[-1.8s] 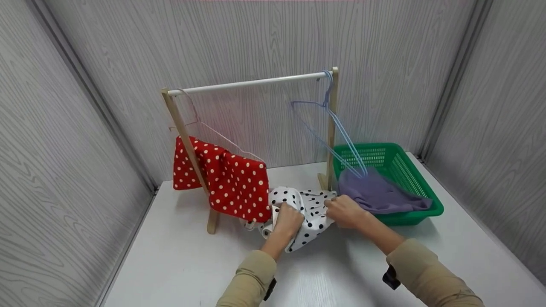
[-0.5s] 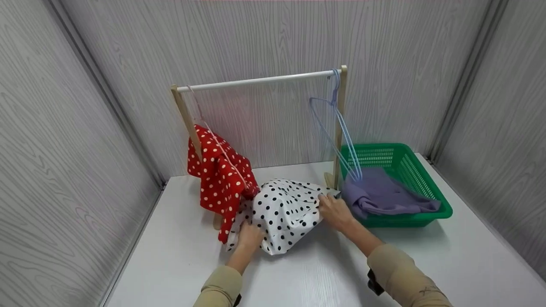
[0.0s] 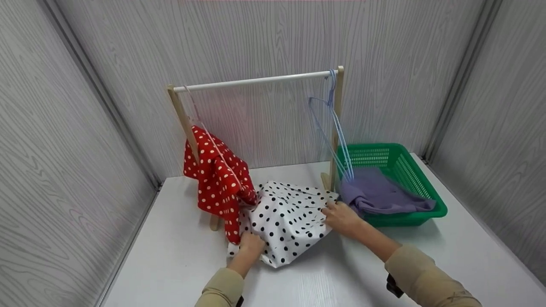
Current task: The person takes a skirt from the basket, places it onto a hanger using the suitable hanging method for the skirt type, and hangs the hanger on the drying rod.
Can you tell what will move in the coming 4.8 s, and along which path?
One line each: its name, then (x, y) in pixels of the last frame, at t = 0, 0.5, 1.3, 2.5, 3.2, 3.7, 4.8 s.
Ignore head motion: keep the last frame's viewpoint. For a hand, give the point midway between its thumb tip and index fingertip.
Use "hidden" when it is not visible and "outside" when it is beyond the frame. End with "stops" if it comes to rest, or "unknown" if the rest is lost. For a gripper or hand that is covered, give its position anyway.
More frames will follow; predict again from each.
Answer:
white skirt with black polka dots: (285, 222) (288, 222) (281, 217) (272, 218) (272, 221) stops
right hand: (324, 214) (331, 235) (323, 232) (324, 225) (319, 224) (319, 237) (320, 216)

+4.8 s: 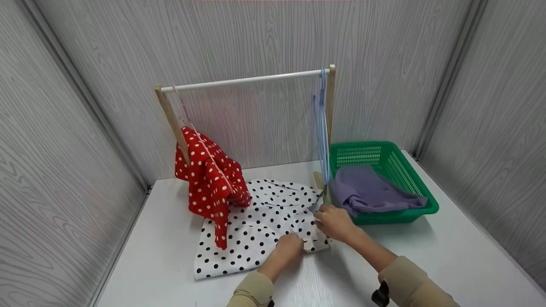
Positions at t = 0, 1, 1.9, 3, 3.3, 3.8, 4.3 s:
light blue wire hanger: (321, 127) (321, 125) (317, 120) (307, 186) (317, 191) (328, 198) (328, 206)
left hand: (295, 243) (282, 244) (281, 245) (301, 244) (295, 244) (288, 227) (278, 213)
right hand: (314, 216) (316, 140) (314, 116) (303, 166) (310, 171) (322, 178) (325, 184)

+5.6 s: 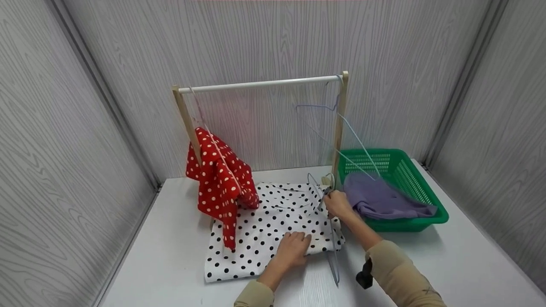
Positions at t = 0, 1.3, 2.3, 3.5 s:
light blue wire hanger: (326, 213) (308, 218) (292, 214) hidden
left hand: (303, 241) (308, 224) (290, 214) unknown
right hand: (322, 198) (313, 205) (320, 228) unknown

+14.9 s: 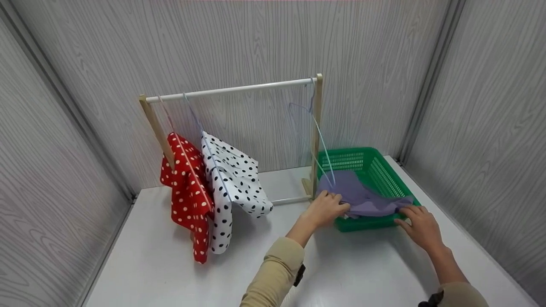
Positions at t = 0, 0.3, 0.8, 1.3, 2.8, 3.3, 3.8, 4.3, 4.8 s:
purple skirt: (357, 197) (354, 199) (349, 202) (346, 204) (332, 212) (319, 215) (309, 218) (283, 242) (282, 243)
left hand: (340, 206) (334, 208) (329, 208) (322, 211) (285, 208) (265, 213) (254, 219) (244, 222) (248, 222)
right hand: (394, 213) (394, 213) (395, 213) (395, 213) (394, 214) (394, 214) (394, 215) (397, 218) (376, 220)

